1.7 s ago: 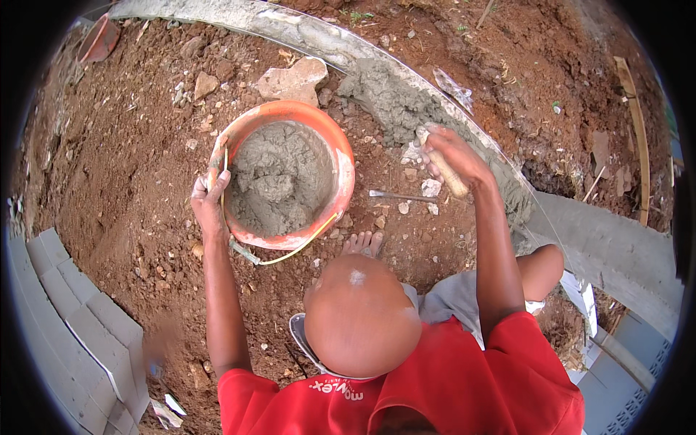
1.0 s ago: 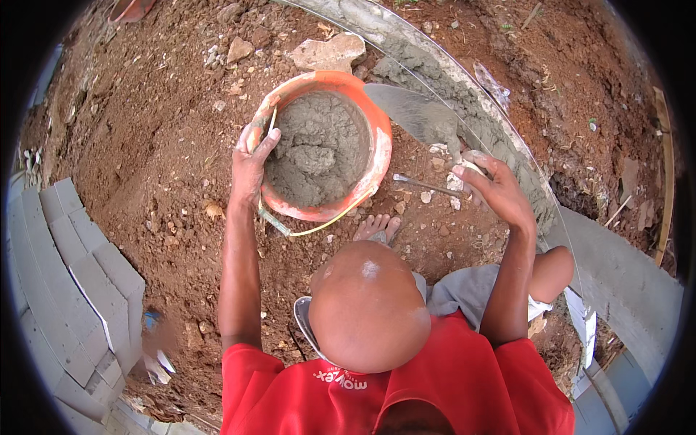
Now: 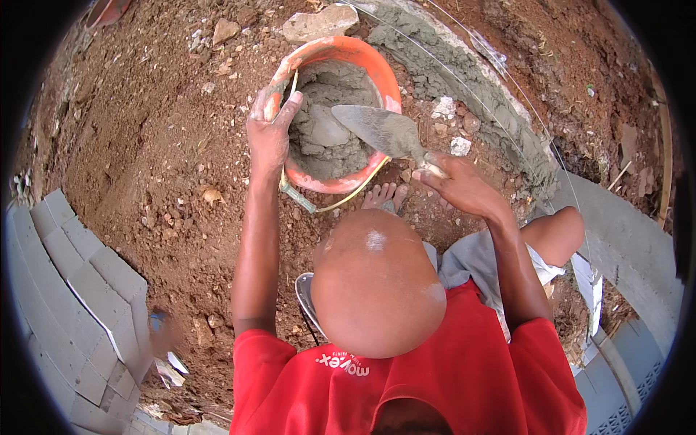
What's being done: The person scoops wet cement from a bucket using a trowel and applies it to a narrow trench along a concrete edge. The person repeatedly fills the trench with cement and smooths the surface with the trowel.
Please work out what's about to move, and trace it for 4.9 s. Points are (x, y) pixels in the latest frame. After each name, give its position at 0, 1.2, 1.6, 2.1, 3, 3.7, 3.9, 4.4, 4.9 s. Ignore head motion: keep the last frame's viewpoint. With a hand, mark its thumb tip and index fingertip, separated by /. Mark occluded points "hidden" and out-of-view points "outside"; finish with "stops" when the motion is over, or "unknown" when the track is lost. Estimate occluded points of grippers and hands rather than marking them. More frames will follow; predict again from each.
steel trowel with wooden handle: (396, 136) (461, 68) (486, 102) (434, 61) (400, 86) (377, 141) (386, 146) (417, 131) (351, 164)
orange cement bucket with yellow handle: (333, 115) (324, 117) (314, 118) (324, 113) (351, 116) (346, 116) stops
left hand: (300, 96)/(286, 83) (273, 98)/(264, 92) (261, 102)/(245, 99) (271, 97)/(262, 87) (330, 110)/(313, 89) (325, 98)/(307, 80) (320, 99)/(306, 82) (316, 102)/(299, 83) (312, 96)/(299, 81)
right hand: (415, 172)/(420, 164) (474, 94)/(479, 89) (483, 117)/(479, 123) (433, 76)/(434, 82) (418, 121)/(424, 118) (396, 184)/(399, 174) (412, 202)/(419, 189) (436, 166)/(440, 160) (357, 188)/(366, 189)

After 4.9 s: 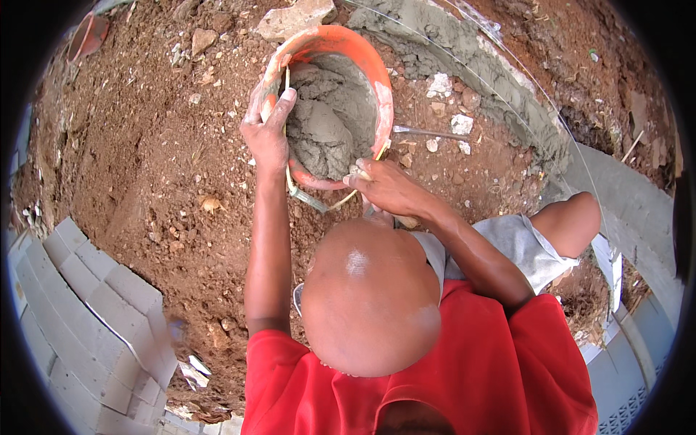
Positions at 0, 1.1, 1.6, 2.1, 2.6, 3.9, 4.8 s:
steel trowel with wooden handle: (343, 158) (522, 77) (464, 74) (536, 74) (515, 86) (348, 137) (332, 157)
orange cement bucket with yellow handle: (327, 108) (307, 110) (315, 108) (314, 112) (313, 110) (332, 113) (329, 109)
left hand: (289, 94)/(276, 80) (248, 102)/(238, 88) (258, 100)/(246, 78) (255, 104)/(244, 85) (253, 102)/(244, 84) (299, 108)/(280, 91) (291, 102)/(276, 84)
right hand: (350, 182)/(362, 181) (516, 110)/(524, 106) (467, 81)/(468, 90) (538, 109)/(544, 108) (536, 111)/(533, 105) (382, 179)/(380, 168) (342, 168)/(353, 176)

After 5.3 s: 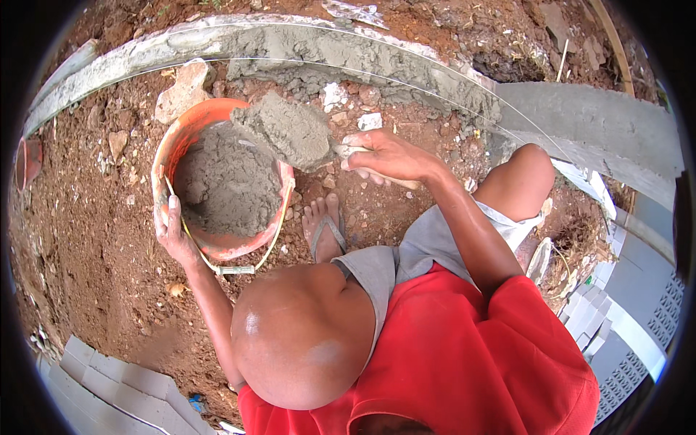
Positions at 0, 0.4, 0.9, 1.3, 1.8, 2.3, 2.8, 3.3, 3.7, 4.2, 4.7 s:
steel trowel with wooden handle: (314, 145) (444, 92) (414, 91) (469, 118) (365, 111) (273, 191) (308, 153) (487, 119) (447, 109) (487, 130) (377, 107)
orange cement bucket with yellow handle: (223, 179) (220, 180) (214, 184) (220, 179) (240, 176) (230, 178) (225, 177) (219, 179) (212, 179) (217, 178) (236, 176)
left hand: (171, 198)/(165, 189) (168, 201)/(156, 186) (162, 206)/(145, 188) (169, 201)/(152, 181) (213, 191)/(190, 175) (201, 186)/(183, 172) (173, 193)/(159, 179) (166, 197)/(149, 183) (162, 203)/(144, 190) (170, 202)/(151, 187) (205, 189)/(184, 177)
right hand: (349, 163)/(353, 167) (457, 109)/(464, 96) (422, 116)/(427, 124) (472, 134)/(475, 147) (398, 127)/(405, 114) (296, 203)/(306, 195) (350, 174)/(348, 170) (493, 134)/(500, 121) (453, 135)/(456, 144) (489, 140)/(488, 154) (411, 134)/(421, 126)

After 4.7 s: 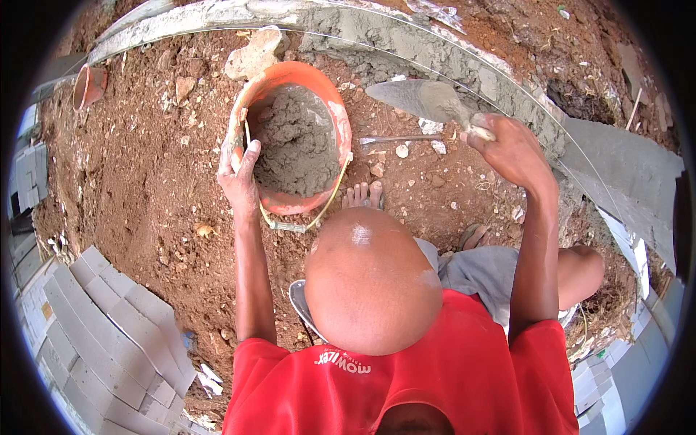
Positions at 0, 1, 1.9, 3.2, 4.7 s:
steel trowel with wooden handle: (442, 104) (315, 107) (349, 131) (343, 158) (560, 174)
orange cement bucket with yellow handle: (290, 138) (279, 139) (275, 146) (277, 140) (270, 132)
left hand: (257, 143)/(241, 128) (274, 130)/(252, 111) (264, 141)/(244, 121) (225, 147)/(216, 132) (214, 144)/(206, 133)
right hand: (469, 139)/(482, 134) (336, 141)/(335, 133) (369, 148)/(377, 137) (359, 188)/(368, 190) (559, 179)/(551, 186)

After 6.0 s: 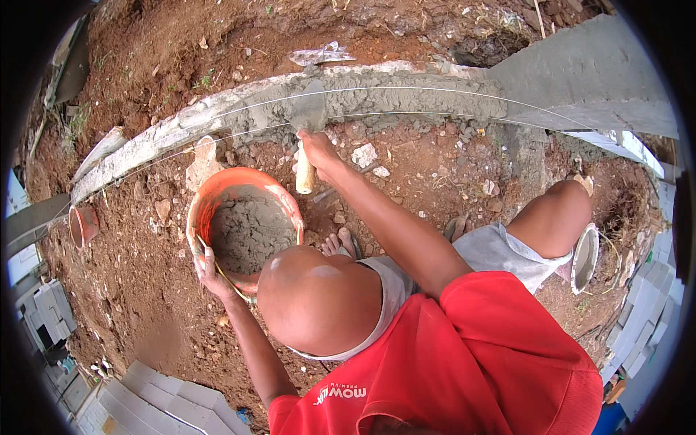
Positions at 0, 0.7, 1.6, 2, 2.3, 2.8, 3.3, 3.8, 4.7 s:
steel trowel with wooden handle: (308, 122) (334, 156) (279, 250) (261, 207) (312, 100) (296, 113) (349, 103) (307, 145) (331, 145)
orange cement bucket with yellow handle: (245, 228) (244, 233) (246, 230) (246, 231) (247, 226) (247, 228) (247, 230) (239, 241) (241, 245)
left hand: (206, 249)/(196, 239) (205, 253)/(196, 243) (220, 244)/(209, 237) (213, 250)/(206, 243) (214, 245)/(206, 237) (214, 248)/(207, 241) (214, 248)/(205, 241) (215, 244)/(204, 239) (218, 266)/(210, 282)
right hand: (298, 132)/(297, 142) (355, 196)/(360, 181) (293, 260)/(302, 250) (285, 208)/(300, 208) (334, 113)/(337, 97) (301, 125)/(315, 136) (358, 111)/(374, 126) (339, 175)/(340, 152) (358, 177)/(368, 167)

